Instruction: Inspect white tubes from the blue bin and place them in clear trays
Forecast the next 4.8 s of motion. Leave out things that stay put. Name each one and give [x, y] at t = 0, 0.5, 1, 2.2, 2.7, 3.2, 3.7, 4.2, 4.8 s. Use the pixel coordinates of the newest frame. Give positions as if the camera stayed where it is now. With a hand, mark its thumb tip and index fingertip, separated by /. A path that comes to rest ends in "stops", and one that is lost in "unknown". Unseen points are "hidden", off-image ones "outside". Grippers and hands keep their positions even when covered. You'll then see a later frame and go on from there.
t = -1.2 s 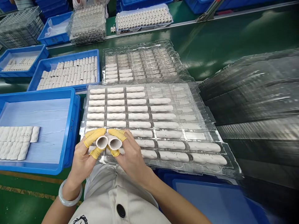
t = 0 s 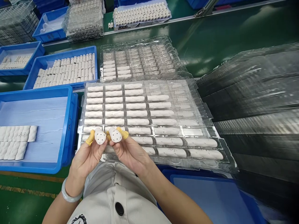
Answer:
white tube: [115, 135] [114, 140] [114, 139] [115, 139] [113, 140] [116, 143] [114, 140] [113, 140] [114, 143]
left hand: [92, 134]/[101, 129] [94, 130]/[102, 127] [94, 130]/[104, 130] [95, 130]/[106, 130] [105, 145]/[106, 133] [97, 131]/[108, 137] [94, 129]/[108, 131] stops
right hand: [114, 128]/[109, 131] [114, 131]/[107, 133] [115, 128]/[105, 134] [118, 126]/[105, 131] [115, 130]/[105, 133] [112, 138]/[109, 139] [119, 126]/[103, 133] [117, 128]/[104, 127] [115, 129]/[105, 132]

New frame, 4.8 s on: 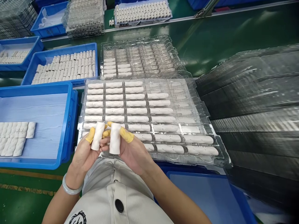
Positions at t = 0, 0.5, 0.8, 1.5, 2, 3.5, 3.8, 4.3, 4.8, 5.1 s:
white tube: [115, 138] [116, 136] [116, 136] [115, 136] [114, 138] [122, 139] [118, 142] [121, 140] [118, 140] [118, 140]
left hand: [96, 126]/[106, 127] [105, 144]/[106, 126] [102, 138]/[106, 125] [104, 148]/[105, 126] [103, 130]/[106, 125] [96, 128]/[104, 128] [98, 128]/[107, 131] [98, 128]/[108, 129] [95, 129]/[106, 129] [94, 128]/[107, 127]
right hand: [117, 125]/[106, 128] [121, 123]/[109, 123] [121, 123]/[109, 123] [119, 123]/[108, 121] [104, 144]/[109, 122] [125, 121]/[113, 116] [117, 131]/[111, 122] [124, 121]/[115, 121] [119, 129]/[115, 118] [114, 135]/[112, 122]

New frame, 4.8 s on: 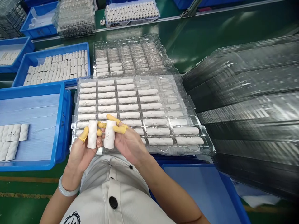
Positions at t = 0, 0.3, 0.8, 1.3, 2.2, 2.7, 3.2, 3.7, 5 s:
white tube: [93, 134] [93, 134] [108, 129] [146, 87] stops
white tube: [110, 134] [109, 134] [120, 127] [143, 81] [142, 77] [141, 80] [144, 79] stops
white tube: [12, 151] [12, 151] [12, 151] [12, 151] [12, 151] [12, 153] [45, 145] [92, 133] [108, 129]
white tube: [5, 151] [5, 151] [5, 151] [5, 151] [5, 151] [3, 154] [38, 141] [87, 124] [96, 130]
left hand: [88, 126]/[99, 126] [88, 126]/[100, 124] [101, 130]/[101, 121] [82, 132]/[85, 125] [30, 141]/[34, 136] [16, 139]/[5, 151] unknown
right hand: [111, 124]/[107, 115] [105, 130]/[105, 119] [107, 130]/[109, 118] [147, 86]/[139, 82] [141, 79]/[140, 79] [144, 87]/[142, 85] [126, 121]/[117, 109] [94, 139]/[92, 126] [105, 136]/[104, 128]

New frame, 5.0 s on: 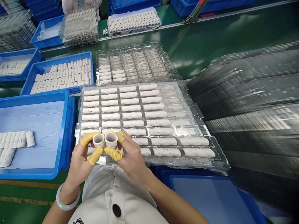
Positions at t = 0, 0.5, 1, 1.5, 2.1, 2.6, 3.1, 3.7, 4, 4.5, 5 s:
white tube: [111, 140] [111, 138] [109, 137] [110, 139] [111, 143] [109, 144] [109, 144] [108, 143] [107, 145] [109, 145] [115, 145]
white tube: [99, 141] [96, 140] [96, 139] [96, 140] [93, 141] [90, 142] [90, 143] [88, 143] [87, 143] [91, 145] [92, 146]
left hand: [101, 148]/[99, 135] [92, 137]/[98, 132] [91, 137]/[98, 130] [93, 135]/[97, 131] [90, 133]/[100, 133] [88, 132]/[96, 131] [90, 133]/[98, 133] [88, 132]/[96, 131] [97, 144]/[96, 139] [89, 132]/[103, 134] [90, 132]/[104, 137]
right hand: [107, 147]/[106, 138] [111, 130]/[105, 133] [110, 128]/[104, 133] [110, 129]/[103, 131] [116, 128]/[103, 131] [114, 128]/[100, 135] [107, 147]/[101, 132] [114, 129]/[102, 124] [112, 133]/[103, 125] [111, 136]/[103, 128] [114, 134]/[106, 140]

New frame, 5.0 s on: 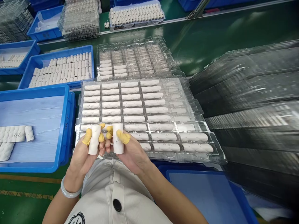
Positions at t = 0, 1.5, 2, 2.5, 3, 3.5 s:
white tube: [118, 138] [112, 137] [114, 137] [112, 136] [115, 140] [114, 141]
right hand: [116, 128]/[107, 134] [120, 120]/[106, 124] [114, 125]/[106, 121] [114, 129]/[107, 125] [104, 135]/[106, 130] [114, 124]/[104, 128]

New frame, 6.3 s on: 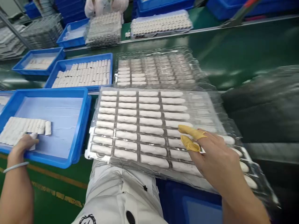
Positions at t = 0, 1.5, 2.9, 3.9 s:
white tube: [33, 141] [126, 148] [129, 146] [127, 144]
white tube: [26, 139] [114, 149] [112, 143] [119, 168]
left hand: [39, 138]/[29, 139] [114, 151]/[119, 136] [102, 139]/[112, 137] [109, 167]/[113, 154]
right hand: [187, 140]/[179, 131] [122, 150]/[120, 138] [126, 135]/[121, 139] [126, 135]/[123, 139]

